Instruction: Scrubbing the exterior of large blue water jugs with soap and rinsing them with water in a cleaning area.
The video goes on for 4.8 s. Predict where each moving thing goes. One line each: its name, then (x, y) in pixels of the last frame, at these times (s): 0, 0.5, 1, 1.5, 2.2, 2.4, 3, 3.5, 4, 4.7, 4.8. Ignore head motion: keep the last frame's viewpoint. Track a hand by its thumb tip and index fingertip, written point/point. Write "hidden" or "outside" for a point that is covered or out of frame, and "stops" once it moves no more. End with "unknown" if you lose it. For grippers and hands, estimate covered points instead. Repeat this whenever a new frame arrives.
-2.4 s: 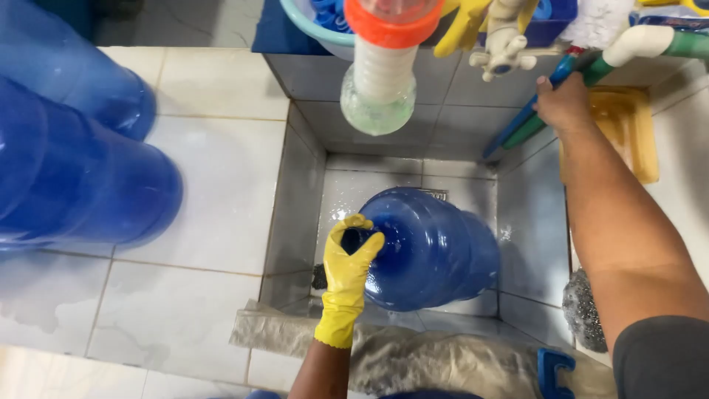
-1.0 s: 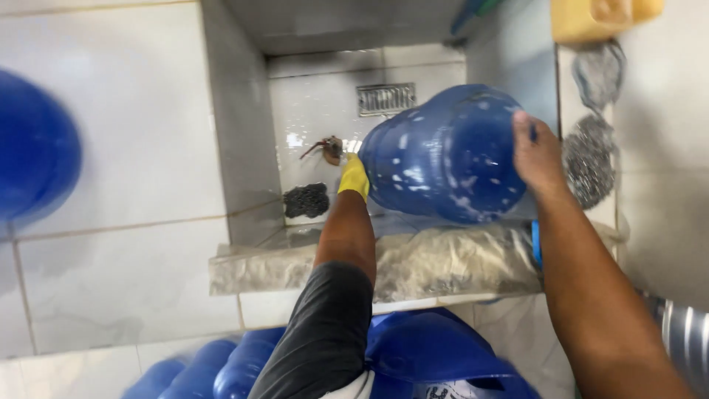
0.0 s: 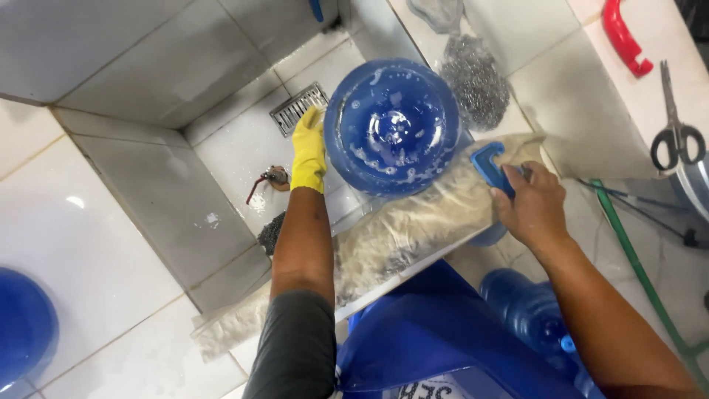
large blue water jug: (392, 129) (400, 130) (397, 126) (397, 138) (389, 138) (396, 137) (407, 139) (393, 134) (385, 137) (388, 147) (382, 143)
silver steel wool scourer: (476, 81) (468, 60) outside (344, 94) (338, 97) (334, 108) (375, 70) (397, 88) (369, 70) (335, 92) (347, 88)
blue plastic wrench-shaped cap opener: (494, 171) (502, 195) stops
left hand: (332, 127)/(317, 107) (301, 113)/(331, 115) (323, 124)/(323, 113) (312, 88)/(338, 87) (299, 110)/(334, 105) (300, 100)/(329, 98) (343, 107)/(334, 97) (345, 143)/(326, 126) (332, 102)/(333, 131) (376, 150)/(321, 119) (373, 146)/(319, 118)
right hand: (494, 192)/(506, 169) (476, 88)/(471, 59) outside (352, 138)/(342, 107) (345, 94)/(348, 92) (345, 131)/(330, 113) (370, 90)/(365, 60) (366, 58)/(369, 50) (372, 105)/(366, 70) (360, 102)/(351, 115) (354, 95)/(334, 91)

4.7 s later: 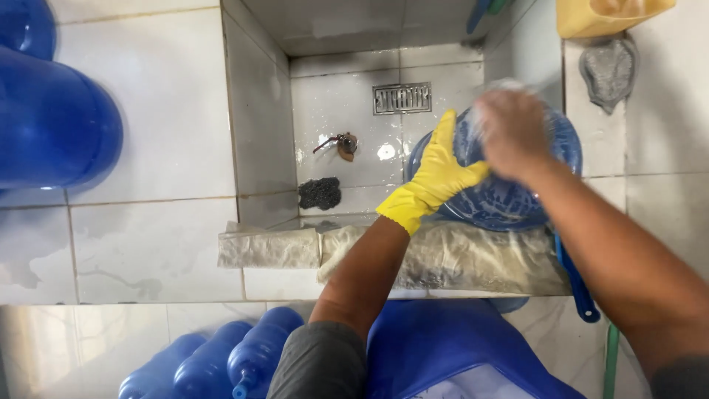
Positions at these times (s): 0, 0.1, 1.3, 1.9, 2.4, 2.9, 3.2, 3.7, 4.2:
large blue water jug: (498, 172) (495, 166) (502, 166) (507, 157) (501, 158) (496, 150) (500, 160) (507, 162) (506, 157)
silver steel wool scourer: (498, 98) (506, 100) (542, 114) (450, 127) (523, 91) (543, 102) (526, 112) (470, 116) (495, 168)
left hand: (491, 168)/(447, 114) (490, 164)/(445, 112) (484, 102)/(480, 89) (433, 166)/(432, 142) (440, 140)/(435, 130) (497, 138)/(466, 96) (493, 169)/(435, 130) (494, 185)/(441, 152) (489, 133)/(457, 122)
right hand: (498, 119)/(480, 126) (493, 110)/(474, 97) (508, 130)/(510, 105) (454, 140)/(446, 145) (498, 106)/(499, 87) (530, 105)/(536, 82) (495, 98)/(485, 95) (466, 127)/(465, 125) (484, 188)/(476, 158)

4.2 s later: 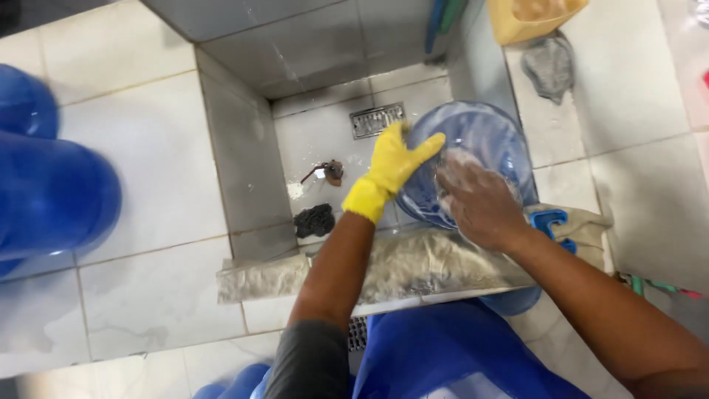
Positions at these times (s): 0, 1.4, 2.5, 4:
large blue water jug: (465, 164) (450, 170) (462, 174) (458, 163)
silver steel wool scourer: (456, 175) (464, 98) (417, 165) (443, 119)
left hand: (444, 144)/(417, 139) (451, 184)/(406, 169) (425, 181)/(417, 146) (452, 180)/(401, 156)
right hand: (450, 195)/(439, 169) (452, 96)/(445, 96) (450, 118)/(427, 116) (453, 138)/(437, 121)

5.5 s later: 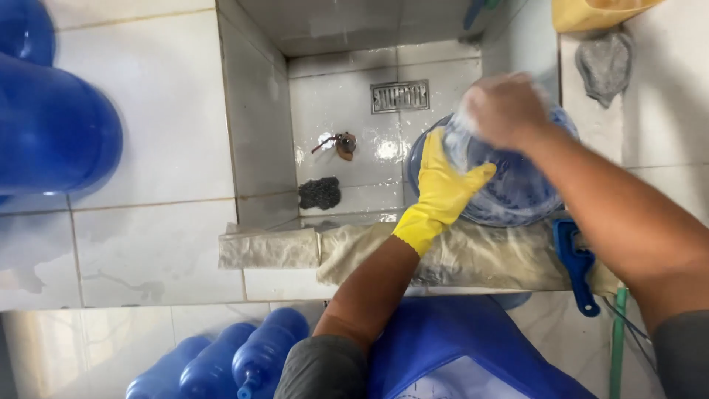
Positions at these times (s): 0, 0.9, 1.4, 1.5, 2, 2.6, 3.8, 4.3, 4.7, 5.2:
large blue water jug: (498, 164) (508, 159) (506, 160) (507, 159) (500, 163) (476, 163) (329, 185) (335, 161) (338, 146) (302, 134)
silver steel wool scourer: (479, 113) (519, 94) (528, 102) (481, 110) (486, 105) (522, 135) (451, 127) (414, 123) (381, 119) (336, 114)
left hand: (500, 166)/(446, 120) (510, 165)/(460, 121) (497, 149)/(466, 104) (493, 153)/(449, 116) (495, 176)/(432, 139) (453, 160)/(411, 134) (341, 169)/(303, 138) unknown
right hand: (473, 108)/(480, 108) (510, 80)/(533, 59) (511, 93)/(515, 88) (472, 105)/(476, 103) (471, 105)/(470, 100) (518, 116)/(531, 97) (437, 89)/(443, 77) unknown

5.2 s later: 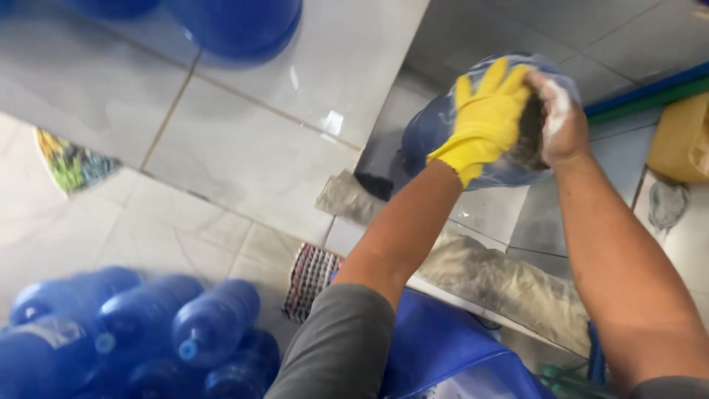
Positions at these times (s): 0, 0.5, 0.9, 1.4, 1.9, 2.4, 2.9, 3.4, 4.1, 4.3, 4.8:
large blue water jug: (482, 127) (525, 132) (508, 127) (507, 119) (532, 114) (538, 115) (529, 112) (541, 111) (525, 113) (518, 117) (522, 124)
silver steel wool scourer: (532, 127) (543, 119) (563, 91) (627, 94) outside stops
small grey cloth: (667, 205) (667, 205) (667, 205) (667, 205) (667, 205) (679, 191) (664, 256) (620, 177) (612, 196) (679, 225) (646, 188)
left hand: (512, 108)/(530, 88) (511, 101)/(529, 75) (507, 85)/(503, 62) (485, 78)/(513, 51) (503, 77)/(526, 45) (503, 87)/(529, 54) (492, 78)/(523, 44) (519, 76)/(528, 37) (483, 79)/(513, 48) (473, 87)/(504, 53) (474, 100)/(505, 65)
right hand: (543, 90)/(535, 74) outside (525, 108)/(535, 84) (542, 123)/(543, 107) (625, 246)/(655, 271) (665, 196)/(684, 190) (655, 262)/(682, 249) (631, 187)/(632, 171) (632, 191)/(633, 187) (673, 231)/(681, 222) (638, 196)/(641, 184)

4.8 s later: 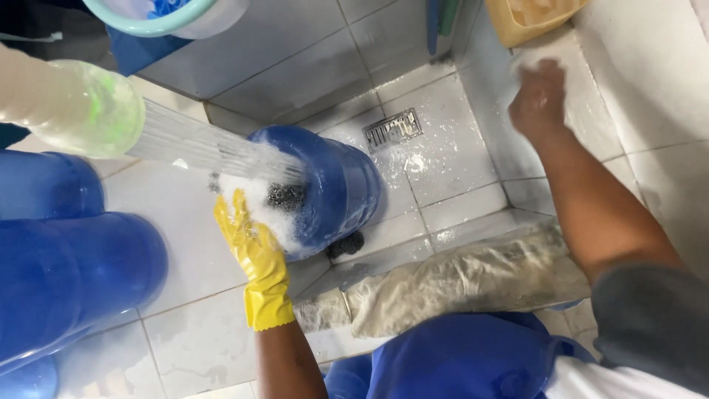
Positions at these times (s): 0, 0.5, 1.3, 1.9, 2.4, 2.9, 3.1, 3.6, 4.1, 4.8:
large blue water jug: (314, 191) (303, 188) (308, 196) (322, 187) (324, 171) (320, 165) (318, 160) (317, 164) (315, 161) (334, 157)
silver steel wool scourer: (286, 191) (286, 191) (286, 191) (286, 191) (286, 191) (286, 191) (286, 191) (286, 191) (286, 191) (246, 197)
small grey cloth: (530, 69) (347, 120) (290, 124) (366, 136) (585, 121) (578, 73) (494, 116) (583, 36) (567, 70) (545, 111)
left hand: (251, 226)/(237, 193) (258, 213)/(243, 187) (279, 195)/(257, 162) (284, 185)/(272, 149) (275, 173)/(264, 145) (268, 187)/(258, 161) (263, 184)/(253, 161) (265, 192)/(255, 173) (271, 181)/(255, 156) (290, 155)/(256, 149)
right hand: (522, 91)/(515, 76) (331, 126)/(342, 118) (291, 121)/(294, 129) (346, 120)/(358, 149) (565, 133)/(587, 120) (550, 107)/(547, 66) (503, 112)/(508, 93) (564, 62)/(574, 48) (566, 76)/(582, 68) (313, 156)/(344, 177)

